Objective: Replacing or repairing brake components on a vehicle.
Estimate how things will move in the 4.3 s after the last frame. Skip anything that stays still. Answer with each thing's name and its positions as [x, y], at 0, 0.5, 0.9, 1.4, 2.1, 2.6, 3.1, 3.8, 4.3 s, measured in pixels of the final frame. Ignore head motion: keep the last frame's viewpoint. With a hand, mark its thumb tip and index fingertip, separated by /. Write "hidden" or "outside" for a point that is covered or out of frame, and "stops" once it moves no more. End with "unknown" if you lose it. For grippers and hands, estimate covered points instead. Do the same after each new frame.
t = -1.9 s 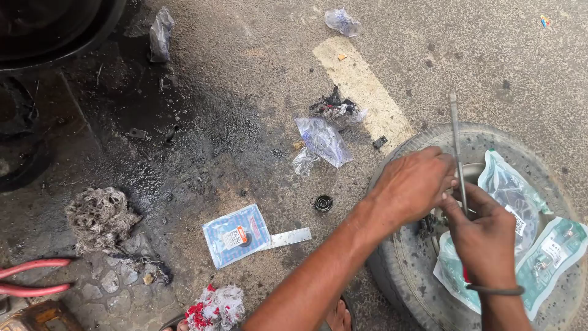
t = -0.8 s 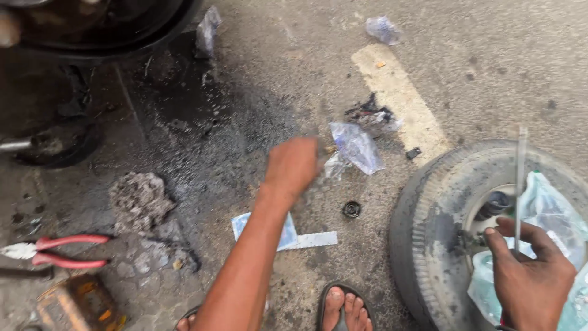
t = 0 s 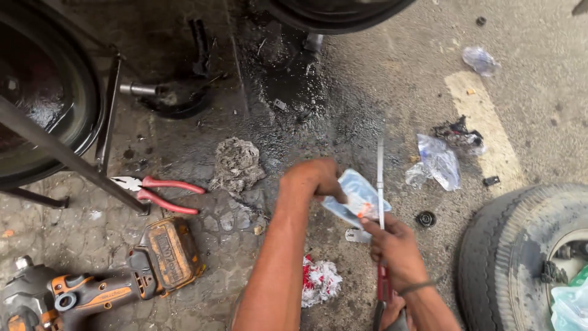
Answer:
red-handled screwdriver: [381, 223] [412, 232] [485, 246] [568, 262] [568, 254] [566, 259] [546, 242] [568, 271] outside
small blue parts packet: [356, 200] [384, 208] [355, 206] stops
brake piston with black rubber boot: hidden hidden hidden [540, 241] [512, 221] [505, 225] [519, 233] [518, 229] [534, 237]
left hand: [340, 202]/[334, 188] [377, 215]/[375, 206] [335, 204]/[333, 193] [538, 243]/[534, 233] [498, 219]/[504, 213] [505, 225]/[509, 222] [522, 232]/[527, 225] [522, 233]/[521, 224] [535, 239]/[522, 226]
right hand: [363, 225]/[361, 222] [391, 232]/[393, 226] [453, 243]/[444, 238] [542, 248]/[532, 241] [531, 250]/[531, 247] [532, 259]/[544, 262] [524, 244]/[540, 233] [560, 281]/[558, 258] outside

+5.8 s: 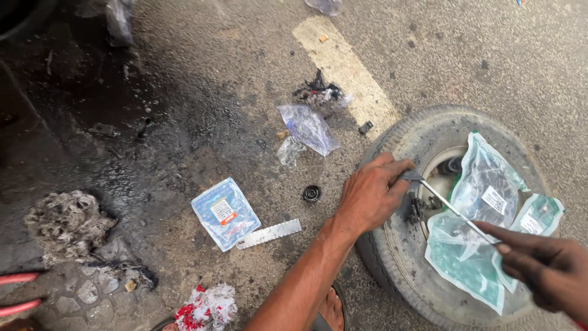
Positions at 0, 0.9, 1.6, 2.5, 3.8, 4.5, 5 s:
red-handled screwdriver: [489, 239] [495, 224] [461, 221] hidden [460, 221] [336, 210] [350, 223]
brake piston with black rubber boot: [410, 177] [409, 177] [335, 212] [276, 200] [256, 199] stops
small clear plastic wrapper: [289, 151] [289, 151] [289, 151] [289, 151] [278, 146] [279, 149] [277, 140]
left hand: [407, 180]/[410, 166] [406, 178]/[402, 165] [348, 168]/[349, 152] [130, 152]/[117, 146] [272, 155]/[276, 146] [265, 146]/[275, 140] [263, 166]/[267, 136]
right hand: [502, 251]/[489, 234] [494, 217]/[490, 206] [359, 174]/[361, 164] [301, 185]/[313, 179] [465, 167]/[471, 163] [325, 202]/[308, 166] [306, 172]/[296, 155]

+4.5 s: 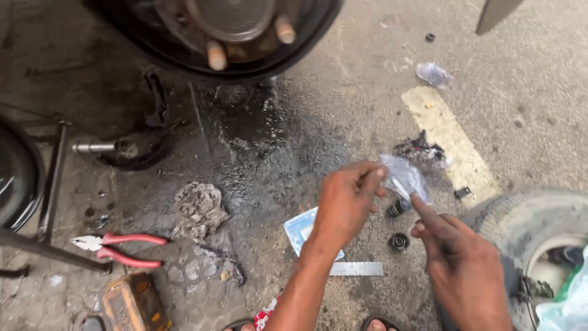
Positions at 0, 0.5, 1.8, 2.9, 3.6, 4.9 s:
red-handled screwdriver: [441, 237] [452, 254] [393, 267] [393, 267] hidden hidden
brake piston with black rubber boot: [397, 208] [397, 208] [397, 208] [397, 208] [480, 136] outside
small clear plastic wrapper: [390, 177] [390, 169] [384, 154] [261, 207] hidden hidden
left hand: [383, 170]/[389, 168] [371, 189]/[382, 164] [379, 149]/[388, 148] [371, 192]/[361, 204] [438, 103]/[419, 108] outside
right hand: [425, 232]/[415, 196] [409, 202]/[403, 186] [415, 211]/[418, 203] [385, 215]/[388, 195] [485, 166]/[486, 158] outside

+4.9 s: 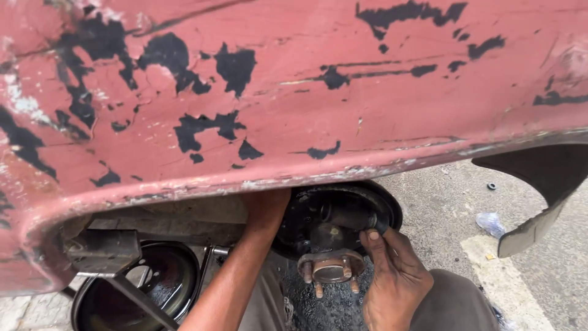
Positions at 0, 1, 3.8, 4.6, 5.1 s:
left hand: [286, 172]/[277, 165] [262, 128]/[258, 129] outside/[368, 330] outside outside

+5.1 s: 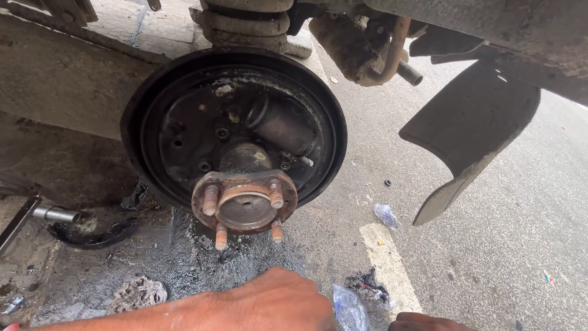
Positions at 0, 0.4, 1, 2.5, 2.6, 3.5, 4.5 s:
brake piston with black rubber boot: hidden hidden [372, 317] [326, 313] [351, 281] outside outside
left hand: outside [311, 328]/[302, 317] outside/[350, 309] [334, 329]/[305, 319] [330, 330]/[302, 317] outside outside

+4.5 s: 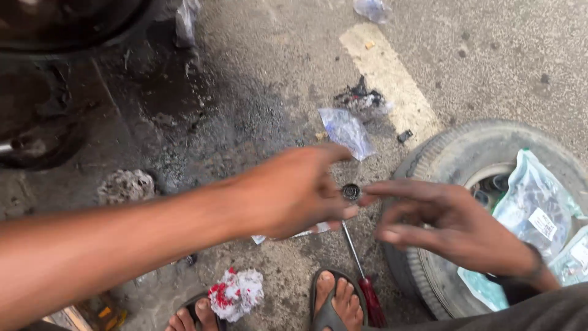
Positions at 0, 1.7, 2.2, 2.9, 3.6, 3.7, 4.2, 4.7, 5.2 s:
red-handled screwdriver: [358, 265] [358, 265] [347, 244] [306, 244] [323, 267] [332, 263] [337, 244] [342, 257] [342, 257]
large green and clear parts bag: [526, 221] hidden [186, 261] [226, 248] [229, 255] [229, 257] [224, 256] [202, 244] [280, 260]
left hand: [346, 216]/[350, 156] outside/[261, 255] [163, 230]/[178, 257] [200, 225]/[204, 218] [216, 256]/[212, 223] [220, 263]/[217, 229] [199, 241]/[194, 224] [195, 228]/[187, 229] [223, 259]/[223, 246]

